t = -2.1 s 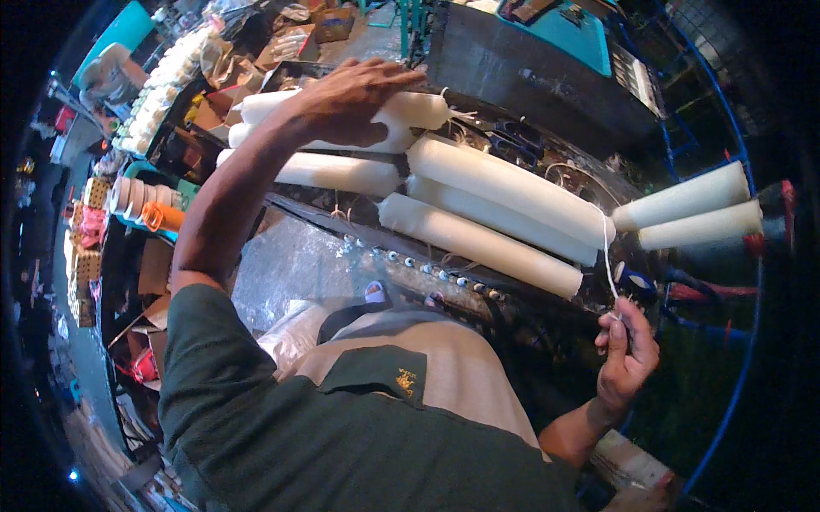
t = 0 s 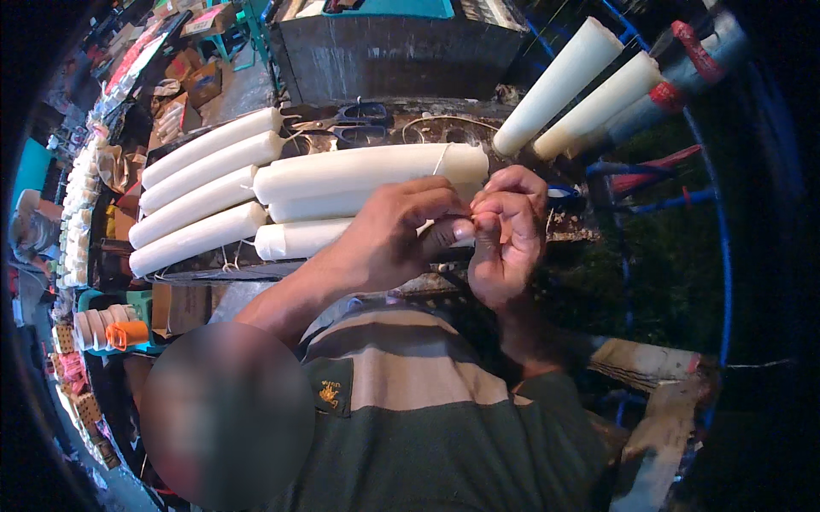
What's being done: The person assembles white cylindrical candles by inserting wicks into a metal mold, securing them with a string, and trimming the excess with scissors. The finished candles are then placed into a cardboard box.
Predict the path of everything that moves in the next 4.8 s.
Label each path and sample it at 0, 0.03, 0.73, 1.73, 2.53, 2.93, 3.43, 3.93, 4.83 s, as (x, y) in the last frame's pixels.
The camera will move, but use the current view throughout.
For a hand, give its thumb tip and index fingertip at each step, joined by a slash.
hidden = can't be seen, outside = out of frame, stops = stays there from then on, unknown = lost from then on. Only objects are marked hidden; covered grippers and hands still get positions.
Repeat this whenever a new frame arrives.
white candle: (559, 84) (559, 84) (559, 84) (630, 39) (398, 252) (413, 294) (403, 282) (431, 281) (471, 303)
blue-handled scissors: (346, 124) (346, 124) (346, 124) (346, 124) (347, 121) (355, 121) (544, 196) (487, 298) (534, 183)
white wick string: (469, 218) (466, 212) (515, 182) hidden hidden hidden hidden hidden hidden
white wick string: hidden hidden hidden hidden (457, 195) (462, 231) (446, 215) (462, 222) (475, 224)
left hand: (467, 228)/(459, 222) (465, 227)/(457, 221) (470, 155)/(502, 147) (625, 29)/outside (411, 300)/(403, 229) (419, 344)/(420, 274) (426, 313)/(422, 273) (444, 315)/(446, 277) (458, 341)/(473, 293)
right hand: (475, 210)/(477, 209) (477, 205)/(479, 205) (552, 205)/(556, 207) (564, 30)/outside (379, 130)/(377, 112) (381, 129)/(386, 110) (532, 264)/(541, 229) (553, 344)/(461, 321) (531, 216)/(544, 201)

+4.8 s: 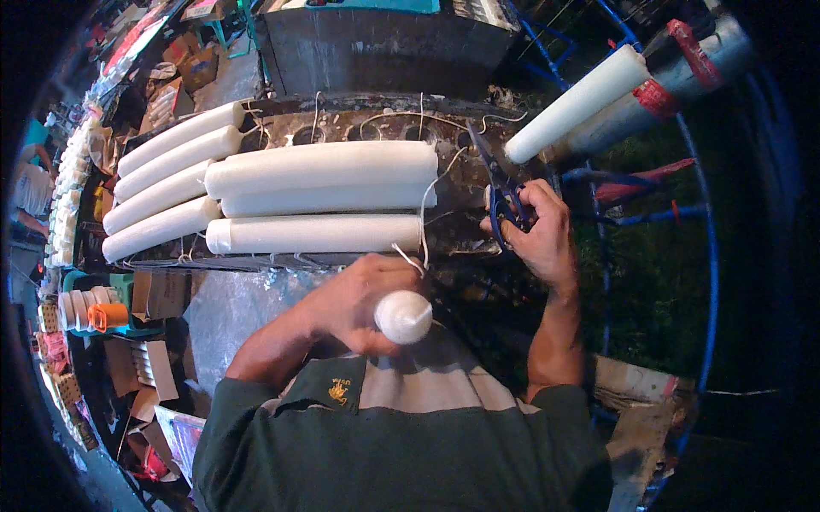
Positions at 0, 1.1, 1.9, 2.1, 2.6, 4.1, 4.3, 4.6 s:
white candle: (404, 316) (356, 130) (359, 123) stops
white candle: (577, 104) (577, 104) (577, 104) (577, 104) (577, 104) (577, 104) (577, 104) (601, 91)
blue-handled scissors: (497, 189) (523, 190) stops
white wick string: (423, 230) (565, 226) (503, 229) (491, 244) (494, 256) (562, 139) (473, 79) hidden
left hand: (397, 354)/(417, 304) (412, 146)/(434, 123) (478, 270)/(507, 252) (463, 276)/(477, 269) (474, 277)/(498, 246) (556, 95)/(576, 97) (492, 19)/(508, 9) (596, 120)/(598, 77)
right hand: (493, 225)/(509, 209) (630, 304)/(597, 282) (484, 274)/(475, 259) (496, 291)/(488, 269) (505, 245)/(497, 254) (571, 182)/(571, 179) (555, 137)/(569, 124) (539, 113)/(550, 89)

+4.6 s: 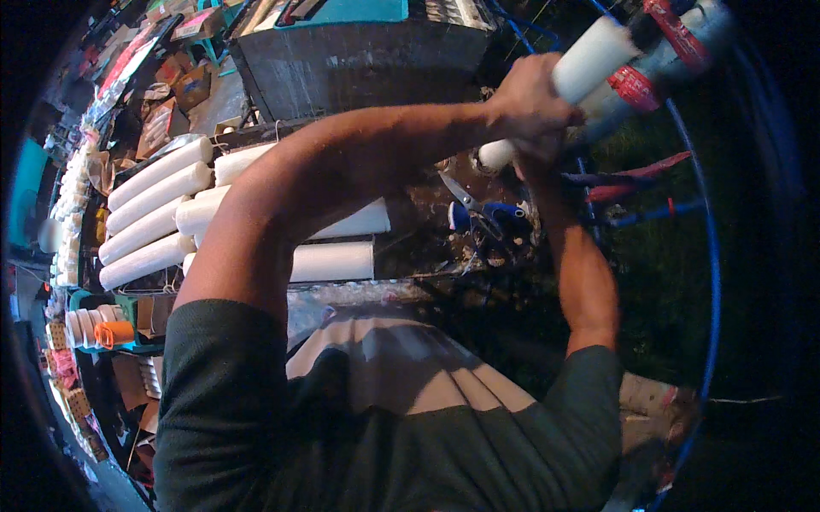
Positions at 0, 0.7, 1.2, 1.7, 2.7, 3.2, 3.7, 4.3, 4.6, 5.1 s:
white candle: (560, 90) (355, 160) (386, 281) (408, 286) (429, 308) (463, 312) (501, 225) (304, 153) stops
blue-handled scissors: (477, 214) (477, 214) (477, 214) (477, 211) (515, 302) (466, 196) (455, 195) (441, 193) stops
white wick string: hidden hidden (472, 240) (475, 217) (465, 227) (477, 249) (495, 222) (514, 191) (551, 279) (516, 254)
left hand: (573, 121)/(574, 72) (336, 157)/(389, 74) (363, 327)/(364, 269) (398, 336)/(403, 269) (418, 341)/(454, 292) (448, 353)/(486, 291) (434, 281)/(475, 203) (387, 165)/(395, 112) (529, 279)/(540, 260) (511, 275)/(539, 243)
right hand: (510, 118)/(522, 90) (477, 196)/(440, 106) (484, 249)/(477, 218) (488, 249)/(503, 215) (547, 347)/(484, 332) (495, 203)/(482, 179) (510, 251)/(507, 242) (548, 229)/(537, 224) (555, 292)/(561, 280) (516, 272)/(513, 263)

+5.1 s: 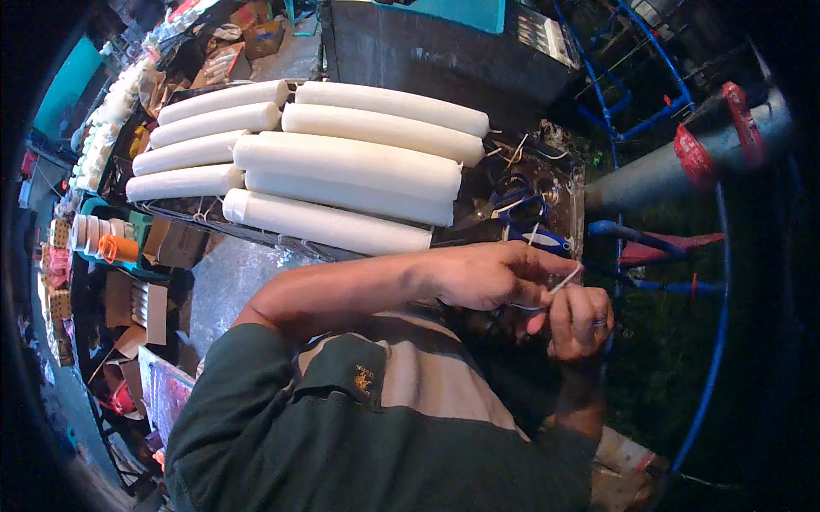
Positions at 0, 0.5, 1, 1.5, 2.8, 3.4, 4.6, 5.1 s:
white candle: (348, 160) (348, 160) (348, 160) (348, 160) (262, 198) (221, 225) (243, 196) (219, 184)
white candle: (392, 104) (392, 104) (392, 104) (392, 104) (392, 104) (410, 100) (329, 103) hidden
white wick string: (559, 284) (550, 288) (540, 268) (533, 277) hidden hidden hidden hidden
left hand: (553, 302)/(582, 280) (519, 308)/(553, 282) (533, 288)/(522, 288) (533, 278)/(544, 265) (268, 233)/(283, 183) (192, 218)/(238, 175) (211, 158)/(254, 149) (201, 141)/(242, 160)
right hand: (552, 302)/(553, 292) (559, 281)/(552, 285) (538, 274)/(536, 283) (529, 290)/(538, 273) (371, 265)/(338, 183) (464, 136)/(470, 102) (336, 90)/(352, 46) (192, 106)/(200, 75)

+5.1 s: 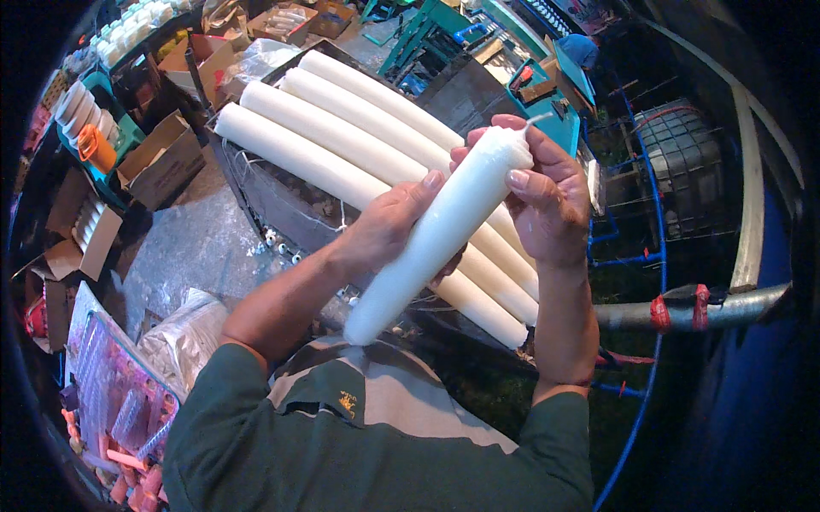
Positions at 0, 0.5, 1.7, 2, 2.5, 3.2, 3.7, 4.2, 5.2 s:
white candle: (438, 233) (405, 242) (302, 213) (297, 212) (294, 208) (340, 191) (305, 216) (284, 235) (182, 198)
white candle: hidden hidden (506, 203) (507, 212) (507, 201) (499, 126) (362, 170) (324, 186) hidden
white candle: (510, 230) (510, 230) (510, 230) (510, 230) (510, 230) (510, 230) (510, 230) (517, 238) (209, 161)
left hand: (432, 171)/(463, 222) (411, 196)/(436, 210) (310, 247)/(325, 194) (309, 256)/(323, 189) (308, 248)/(322, 184) (288, 80)/(388, 78) (251, 123)/(365, 96) (210, 171)/(315, 121) (145, 151)/(184, 108)
right hand: (516, 175)/(493, 121) (473, 206)/(479, 146) (551, 244)/(541, 250) (539, 253)/(547, 254) (464, 180)/(471, 163) (478, 152)/(493, 83) (502, 245)/(515, 199) (520, 266)/(523, 242) (196, 160)/(158, 146)

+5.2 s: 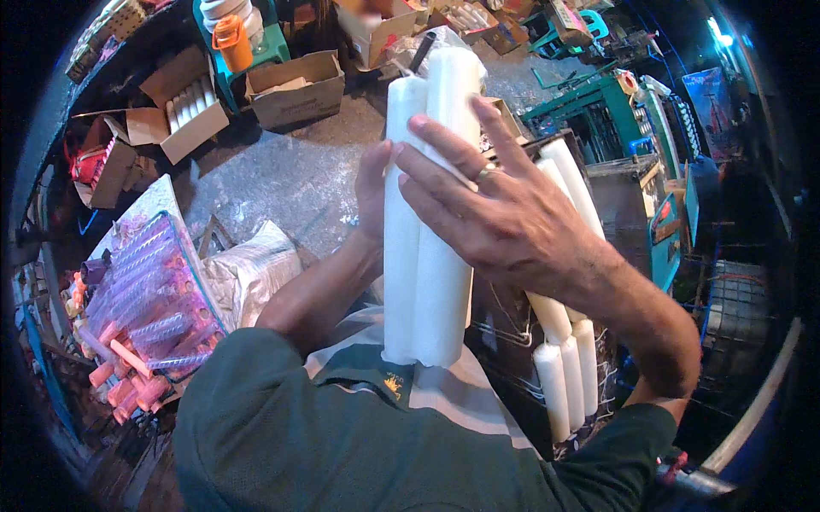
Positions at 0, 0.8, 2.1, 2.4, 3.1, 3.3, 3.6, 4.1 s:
white candle: (402, 230) (352, 195) (373, 230) (390, 204) (328, 218) (327, 214) (331, 205) (321, 233)
white candle: hidden hidden (417, 225) (424, 210) (402, 140) (391, 160) (397, 220) (389, 233)
white candle: (448, 211) (393, 150) hidden hidden hidden hidden hidden hidden
white candle: (587, 365) hidden (657, 356) (466, 208) (378, 206) (371, 210) (365, 216) (360, 233)
left hand: (372, 145)/(440, 128) (327, 177)/(380, 173) (315, 190)/(413, 159) (334, 161)/(409, 132) (284, 178)/(382, 134) (281, 190)/(376, 140) (284, 189)/(387, 146) (295, 197)/(385, 161)
right hand: (456, 222)/(421, 178) (370, 270)/(386, 197) (638, 386)/(663, 348) (458, 226)/(482, 178) (585, 299)/(605, 276) (563, 406)/(586, 372) (549, 420)/(585, 364) (554, 414)/(594, 361)

